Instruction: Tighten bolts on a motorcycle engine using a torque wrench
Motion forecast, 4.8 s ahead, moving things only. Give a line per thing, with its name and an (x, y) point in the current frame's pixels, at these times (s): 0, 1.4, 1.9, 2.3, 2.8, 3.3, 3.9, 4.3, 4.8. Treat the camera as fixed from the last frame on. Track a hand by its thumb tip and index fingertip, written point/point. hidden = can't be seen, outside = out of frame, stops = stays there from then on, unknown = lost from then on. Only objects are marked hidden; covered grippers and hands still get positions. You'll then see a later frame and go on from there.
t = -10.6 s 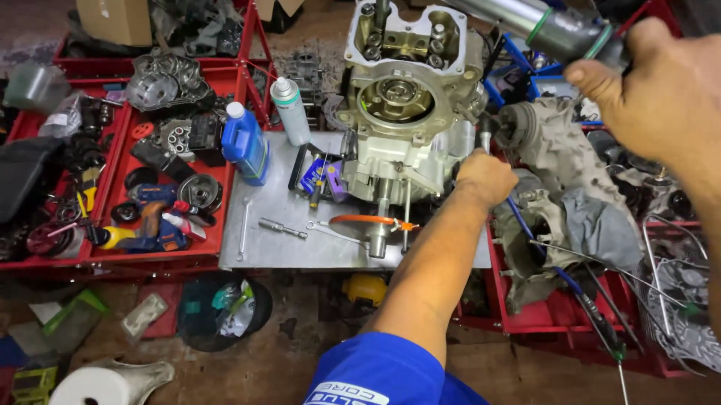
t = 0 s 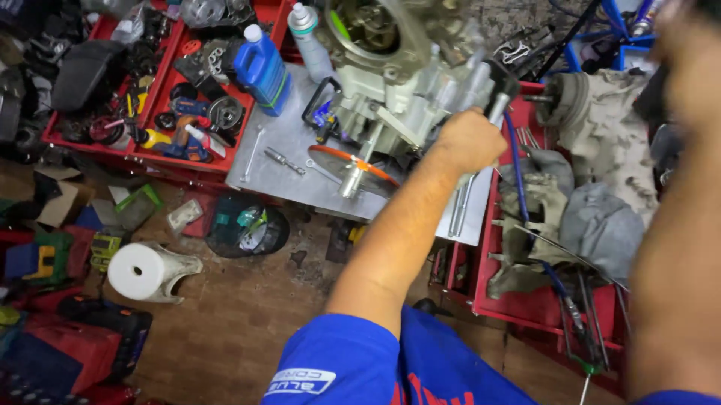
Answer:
torque wrench with green rings: hidden (444, 321) (287, 341) (141, 318) (154, 306) (127, 208) (157, 114) (194, 130) (120, 98)
small steel deep socket: hidden hidden hidden (88, 276) (242, 219) (304, 179) (312, 177) stops
left hand: (491, 158)/(482, 155) (391, 341)/(383, 293) (189, 366)/(218, 330) (94, 314)/(131, 302) (147, 306)/(155, 299) (126, 201)/(140, 213) (158, 83)/(176, 108) (171, 66)/(194, 77) (108, 26)/(125, 19)
right hand: (658, 41)/(641, 100) (514, 316)/(516, 321) (351, 331)/(351, 333) (198, 336)/(207, 309) (239, 213)/(243, 213) (293, 179)/(301, 173) (223, 196)/(240, 185) (199, 202)/(214, 189) (123, 211)/(153, 185)

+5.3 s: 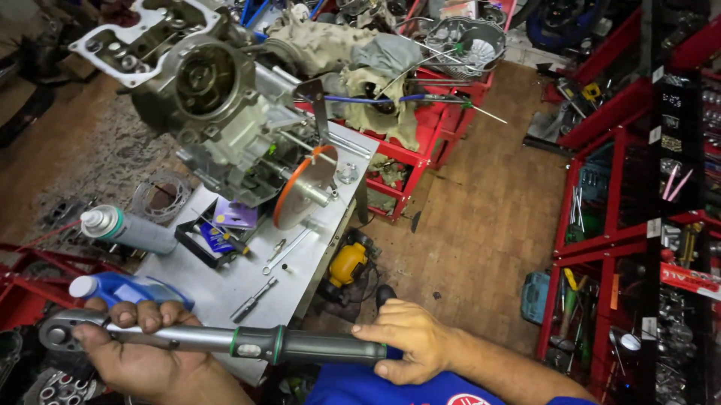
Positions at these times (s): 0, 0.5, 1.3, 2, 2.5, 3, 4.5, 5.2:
torque wrench with green rings: (223, 340) (231, 322) (224, 330) (231, 332) (231, 339) (236, 339) (236, 333) (236, 340)
left hand: (78, 332)/(95, 307) (84, 326)/(95, 294) (84, 353)/(93, 316) (92, 353)/(96, 330) (97, 359)/(97, 334) (98, 364)/(95, 337) (103, 360)/(100, 335) (105, 366)/(102, 339)
right hand: (377, 368)/(355, 333) (378, 334)/(366, 316) (378, 307)/(356, 302) (367, 327)/(366, 301) (371, 316)/(354, 312) (370, 325)/(360, 314) (371, 308)/(355, 292) (376, 318)/(357, 303)

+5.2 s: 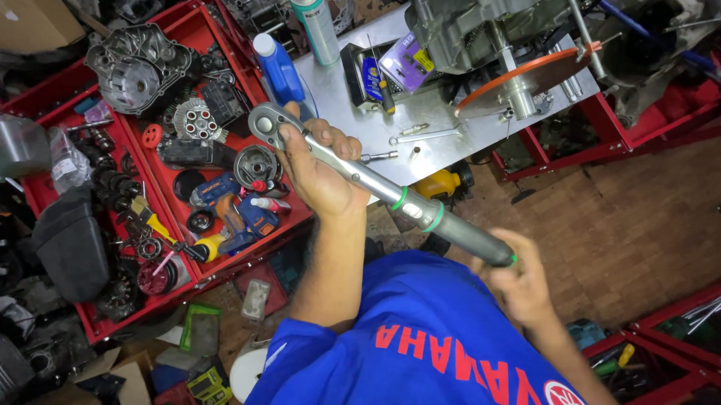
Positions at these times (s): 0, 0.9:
left hand: (285, 130)/(290, 105) (276, 151)/(288, 119)

